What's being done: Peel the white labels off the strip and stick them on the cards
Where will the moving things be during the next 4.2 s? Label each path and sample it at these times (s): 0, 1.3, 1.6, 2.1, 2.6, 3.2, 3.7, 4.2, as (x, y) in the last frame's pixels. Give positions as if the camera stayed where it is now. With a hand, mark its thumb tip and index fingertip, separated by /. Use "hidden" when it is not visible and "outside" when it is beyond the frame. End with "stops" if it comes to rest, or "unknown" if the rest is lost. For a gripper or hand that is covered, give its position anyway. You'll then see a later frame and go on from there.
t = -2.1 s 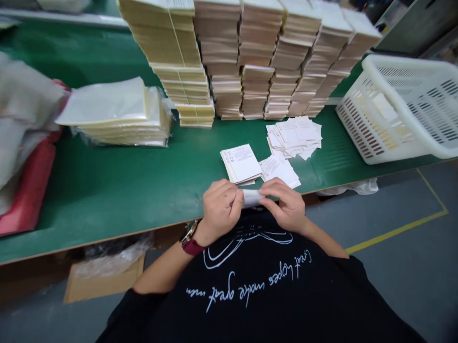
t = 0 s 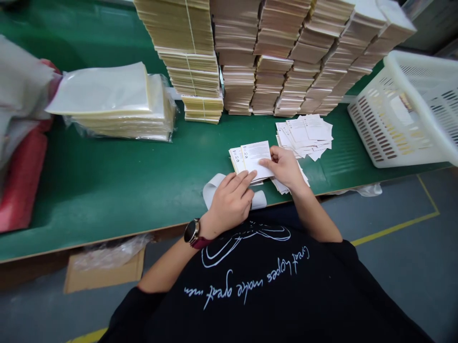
white label strip: (256, 199) (255, 211) (250, 210) (249, 208) stops
small pile of printed cards: (292, 181) (292, 181) (292, 181) (292, 181) (292, 181) (292, 181) (297, 202) (303, 207)
left hand: (249, 195)/(252, 196) (239, 202)/(245, 200) (233, 197)/(240, 195) (234, 195)/(238, 192) (234, 192)/(237, 190) (233, 191)/(236, 191) (233, 189)/(235, 188) (232, 186)/(234, 187)
right hand: (260, 161)/(267, 163) (264, 192)/(264, 167) (264, 189)/(260, 170) (265, 188)/(262, 170) (267, 189)/(263, 170) (267, 190)/(262, 171) (283, 200)/(274, 193) (289, 200)/(281, 191)

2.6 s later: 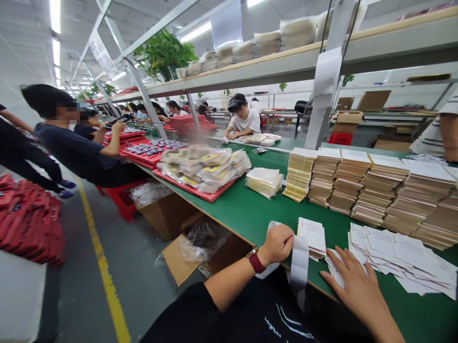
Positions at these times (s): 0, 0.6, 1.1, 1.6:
small pile of printed cards: (339, 269) (339, 269) (354, 296) (358, 302)
right hand: (324, 271)/(327, 251) (324, 272)/(326, 252) (346, 312)/(332, 281) (356, 317)/(340, 281)

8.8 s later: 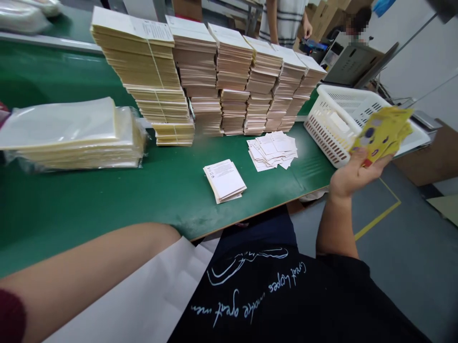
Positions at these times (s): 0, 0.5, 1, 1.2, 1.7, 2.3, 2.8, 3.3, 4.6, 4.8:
white label strip: hidden hidden (235, 199) (240, 214) (246, 203) (243, 206) (237, 204) (240, 208) (232, 208) (232, 209)
white label: hidden hidden hidden hidden hidden (244, 196) (252, 149) (252, 161) (229, 150) (225, 152)
white label: hidden hidden hidden hidden hidden hidden (241, 196) (241, 201) (225, 181) (224, 182)
right hand: (351, 152)/(380, 131) (281, 158)/(290, 143) (272, 213)/(274, 170) (254, 215)/(250, 191) (249, 198)/(245, 194) (250, 191)/(251, 191) (250, 197)/(260, 158) (247, 202)/(260, 170) (231, 175)/(235, 156) (231, 176)/(229, 156)

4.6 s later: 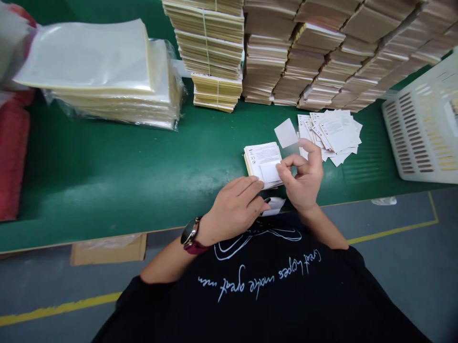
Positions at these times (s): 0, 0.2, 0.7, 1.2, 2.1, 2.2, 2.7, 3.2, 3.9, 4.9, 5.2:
white label strip: (273, 206) (272, 206) (271, 207) (272, 208) (272, 209) (272, 209) (271, 208) (271, 208) (273, 208) (286, 215) (283, 221)
printed white card: (265, 164) (265, 164) (265, 164) (297, 162) (311, 152) (311, 152) (311, 152) hidden hidden hidden hidden
printed white card: hidden hidden hidden (266, 166) (266, 166) (266, 166) (268, 165) (293, 153) (315, 186) (335, 195) (335, 195)
white label: (286, 133) (280, 135) (305, 120) (351, 116) (270, 173) (270, 174) (270, 174) (295, 161) (318, 192) hidden hidden
white label: (270, 171) (268, 172) (271, 174) (298, 172) hidden hidden hidden hidden hidden hidden hidden
left hand: (270, 206)/(256, 207) (270, 206)/(257, 206) (268, 204)/(260, 204) (268, 206)/(259, 207) (269, 205)/(258, 207) (269, 204)/(259, 205) (267, 204)/(259, 206) (266, 203)/(258, 205) (268, 207)/(255, 211) (276, 208)/(279, 208) (275, 209)/(278, 213)
right hand: (280, 165)/(293, 144) (278, 167)/(286, 143) (283, 163)/(305, 129) (312, 166)/(341, 133) (278, 165)/(280, 170) (278, 166)/(279, 173) (273, 167)/(284, 161) (308, 150)/(303, 149) (319, 177)/(331, 154) (291, 207)/(292, 201) (293, 217)/(292, 206)

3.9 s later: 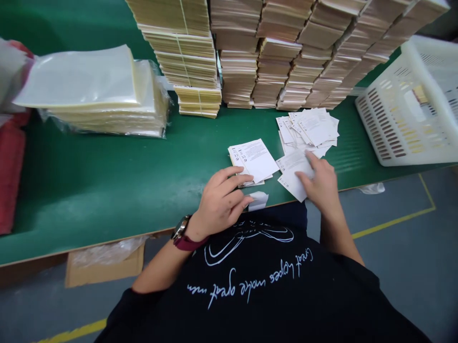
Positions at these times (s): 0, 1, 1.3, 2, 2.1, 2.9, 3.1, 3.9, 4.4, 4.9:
white label strip: (258, 200) (268, 204) (264, 209) (267, 207) (265, 209) (273, 195) (264, 199) stops
printed white card: (298, 178) (307, 180) (307, 180) hidden hidden hidden hidden hidden hidden hidden
printed white card: (258, 160) (258, 160) (258, 160) (258, 160) (258, 160) (258, 160) (258, 160) (258, 160) (260, 159) (296, 166)
white label: hidden (269, 202) (266, 208) (281, 155) (275, 157) (344, 166) (278, 125) (279, 109) (272, 117) (298, 154)
white label: hidden hidden hidden hidden (266, 206) (297, 195) (271, 164) (261, 166) (264, 167) (300, 174)
left hand: (253, 199)/(241, 204) (258, 198)/(262, 199) (257, 199)/(261, 203) (255, 204)/(265, 199) (256, 206)/(263, 204) (256, 194)/(252, 199) (252, 195)/(255, 197) stops
right hand: (301, 169)/(309, 147) (272, 196)/(272, 190) (272, 203)/(271, 194) (275, 205)/(294, 165) (271, 209)/(287, 166) (301, 195)/(347, 180) (280, 151)/(290, 125) (267, 153)/(275, 123) (265, 156)/(277, 120) (303, 161)/(304, 143)

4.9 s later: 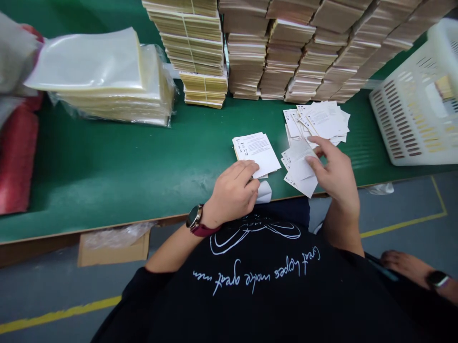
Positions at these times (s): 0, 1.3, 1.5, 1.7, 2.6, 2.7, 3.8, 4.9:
printed white card: (260, 155) (258, 154) (263, 153) (270, 151) (301, 162) (301, 162) hidden hidden
white label: (303, 148) (263, 164) (266, 163) (272, 161) hidden hidden hidden hidden
white label: hidden hidden hidden hidden (265, 190) (295, 196) (296, 115) (258, 133)
white label: hidden hidden hidden hidden hidden hidden (284, 156) (261, 164)
right hand: (308, 155)/(311, 136) (263, 156)/(272, 152) (269, 152)/(274, 154) (282, 148)/(276, 139) (284, 189)/(281, 192) (298, 187)/(298, 180) (297, 148)/(307, 127) (271, 150)/(259, 138)

